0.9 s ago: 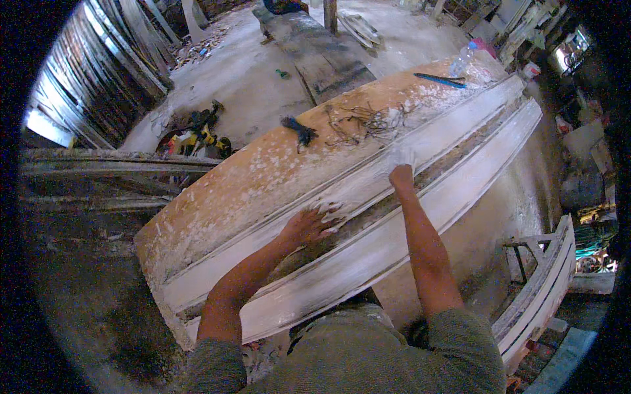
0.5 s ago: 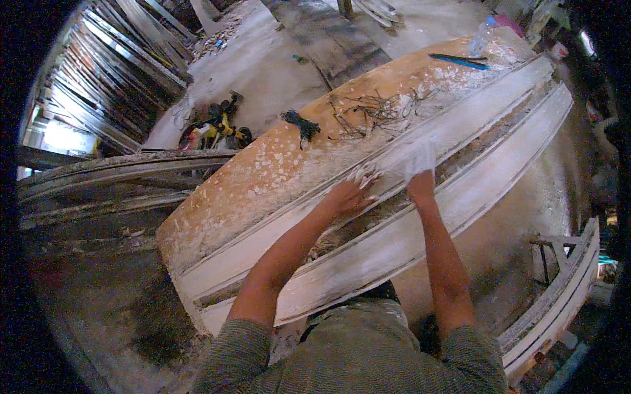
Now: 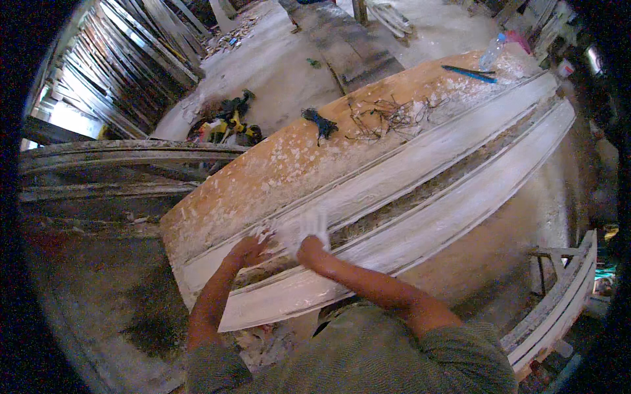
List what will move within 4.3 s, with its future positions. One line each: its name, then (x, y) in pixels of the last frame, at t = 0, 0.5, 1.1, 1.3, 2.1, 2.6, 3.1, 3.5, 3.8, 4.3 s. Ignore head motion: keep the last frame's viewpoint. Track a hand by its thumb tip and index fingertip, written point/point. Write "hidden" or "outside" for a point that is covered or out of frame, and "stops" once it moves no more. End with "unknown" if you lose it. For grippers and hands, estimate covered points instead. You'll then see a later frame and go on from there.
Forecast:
left hand: (270, 256)/(272, 236) (299, 245)/(302, 219) (281, 252)/(279, 226) (284, 250)/(285, 224) (358, 212)/(359, 180) (472, 142)/(466, 122) (403, 194)/(408, 173) (410, 186)/(419, 174) (460, 153)/(466, 145) (474, 137)/(475, 124)
right hand: (288, 241)/(303, 216) (304, 235)/(308, 209) (312, 203)/(315, 202) (317, 205)/(317, 202) (409, 171)/(412, 162) (512, 171)/(515, 165) (535, 202)/(539, 197) (537, 190)/(539, 186) (534, 173)/(537, 168) (521, 140)/(520, 136)

